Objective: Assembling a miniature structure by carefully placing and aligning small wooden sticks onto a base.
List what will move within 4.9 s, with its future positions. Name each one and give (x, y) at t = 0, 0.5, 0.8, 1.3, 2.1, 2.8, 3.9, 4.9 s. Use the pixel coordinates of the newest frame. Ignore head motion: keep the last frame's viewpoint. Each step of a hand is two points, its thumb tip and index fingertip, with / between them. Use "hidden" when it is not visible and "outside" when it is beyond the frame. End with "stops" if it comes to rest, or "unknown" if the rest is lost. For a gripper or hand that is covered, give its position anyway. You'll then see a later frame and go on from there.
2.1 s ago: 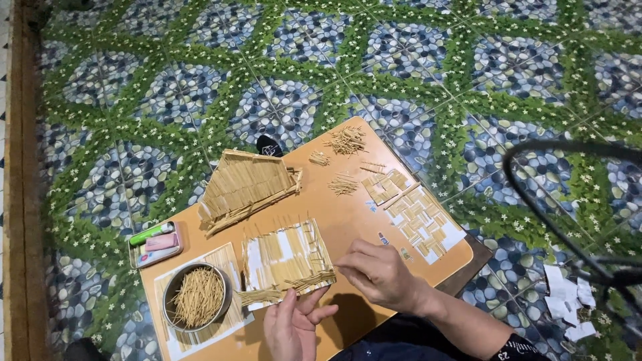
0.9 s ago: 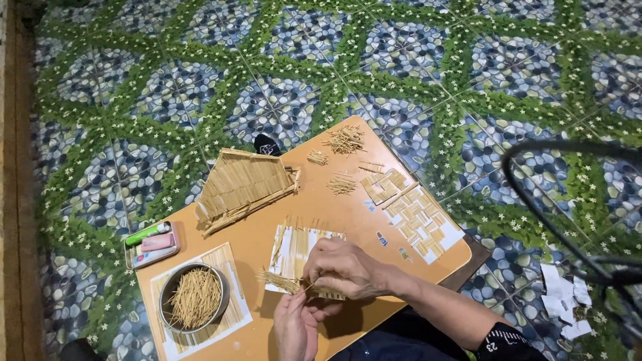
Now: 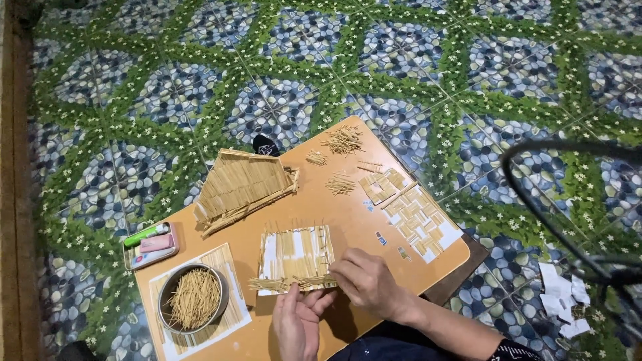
left hand: (293, 288)/(297, 293) (293, 288)/(296, 296) (294, 288)/(298, 288) (296, 287)/(300, 285) (298, 288)/(302, 283) (302, 287)/(305, 286) (304, 288)/(306, 290) (309, 287)/(306, 286)
right hand: (333, 274)/(333, 271) (337, 278)/(331, 273) (334, 276)/(331, 273) (331, 280)/(328, 277) (338, 285)/(321, 278) (335, 287)/(320, 283) stops

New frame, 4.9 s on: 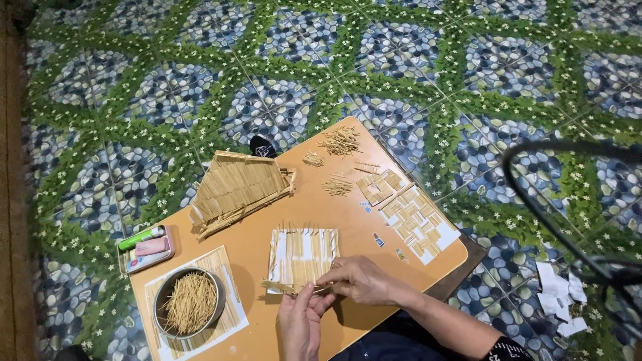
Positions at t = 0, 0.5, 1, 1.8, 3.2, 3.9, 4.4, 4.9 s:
square white card panel covered with wooden sticks: (303, 259) (300, 254) (297, 255) (299, 255) (291, 255) (280, 251) (285, 257) (305, 264)
left hand: (308, 287)/(305, 286) (295, 285)/(297, 291) (297, 285)/(300, 287) (296, 284)/(298, 285) (284, 282)/(284, 283) (280, 286)/(278, 285) (287, 296)/(295, 303) (305, 308)/(290, 290)
right hand: (336, 289)/(322, 284) (341, 279)/(320, 263) (325, 278)/(321, 270) (326, 275)/(325, 274) (347, 279)/(320, 272) (322, 279)/(334, 276) (327, 262)/(323, 266) (321, 264)/(328, 262)

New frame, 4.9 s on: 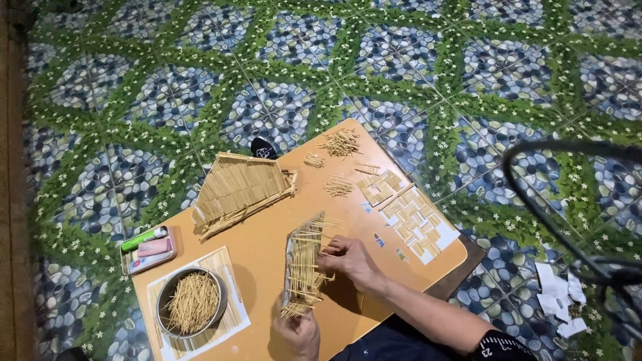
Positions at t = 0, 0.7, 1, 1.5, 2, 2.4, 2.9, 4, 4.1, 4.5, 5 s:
square white card panel covered with wooden sticks: (304, 265) (283, 260) (273, 257) (275, 257) (278, 254) (279, 256) (269, 254) (213, 252) (210, 254) stops
left hand: (304, 308)/(289, 291) (291, 294)/(281, 288) (282, 294)/(277, 291) (278, 288)/(273, 292) (285, 293)/(275, 291) (285, 299)/(282, 292) (273, 287)/(268, 290) (213, 295)/(209, 286) (210, 298)/(208, 292) (204, 303)/(201, 298) (207, 302)/(204, 302)
right hand: (320, 265)/(328, 262) (325, 260)/(326, 261) (336, 256)/(335, 257) (327, 274)/(324, 265) (335, 267)/(313, 265) (333, 273)/(314, 269) (350, 275)/(344, 276) (290, 317)/(282, 302) (290, 297)/(288, 294) (275, 299)/(271, 263) (318, 263)/(316, 259)

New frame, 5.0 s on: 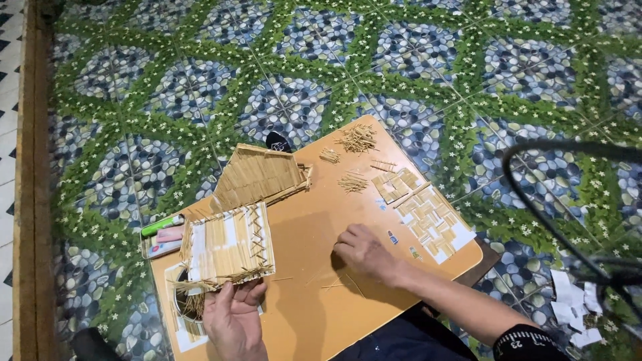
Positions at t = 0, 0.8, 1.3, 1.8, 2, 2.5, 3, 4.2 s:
square white card panel covered with wooden sticks: (229, 246) (261, 241) (270, 239) (278, 244) (275, 243) (300, 243) (297, 241) (303, 240)
left hand: (227, 289)/(224, 289) (254, 278)/(251, 274) (264, 273)/(262, 265) (273, 274)/(270, 279) (271, 274)/(269, 277) (295, 269)/(294, 267) (294, 268)/(293, 266) (304, 270)/(302, 270)
right hand: (336, 258)/(334, 254) (342, 272)/(341, 271) (316, 278)/(317, 270) (356, 189)/(353, 189) (351, 212)/(348, 211) (359, 293)/(352, 281) (329, 259)/(322, 246) (322, 255)/(322, 252)

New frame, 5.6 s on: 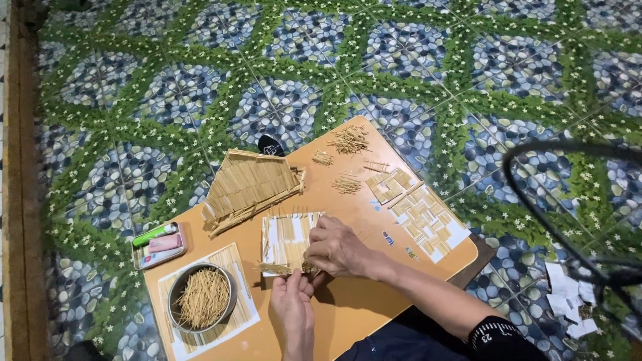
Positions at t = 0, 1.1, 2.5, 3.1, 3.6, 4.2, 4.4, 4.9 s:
right hand: (310, 258)/(314, 260) (321, 260)/(326, 263) (321, 262)/(326, 262) (332, 269)/(338, 270) (326, 262)/(329, 260) (330, 262)/(333, 261) (330, 262)/(333, 262) (344, 255)/(349, 252)

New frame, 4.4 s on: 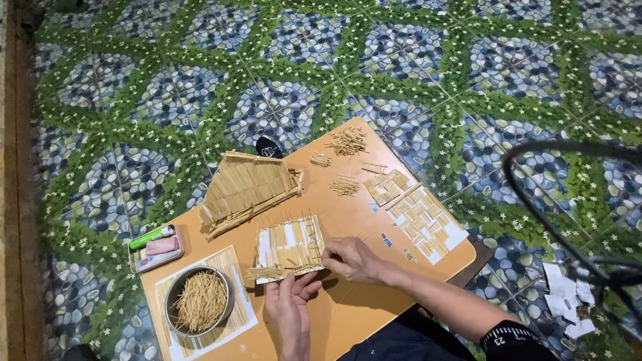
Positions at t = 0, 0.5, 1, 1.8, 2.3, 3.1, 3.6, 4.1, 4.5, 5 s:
square white card panel covered with wooden sticks: (288, 248) (283, 250) (270, 250) (277, 249) stops
left hand: (289, 276)/(289, 278) (286, 277)/(286, 276) (274, 277)/(272, 281) (287, 277)/(286, 280) (289, 277)/(286, 277) (288, 276)/(285, 280) stops
right hand: (327, 263)/(330, 263) (341, 255)/(346, 252) (327, 282)/(318, 285) (305, 263)/(308, 263) (303, 273)/(312, 265) (312, 245)/(311, 246) (323, 268)/(327, 266) (298, 256)/(304, 258) (299, 264)/(307, 257) (302, 261)/(305, 258)

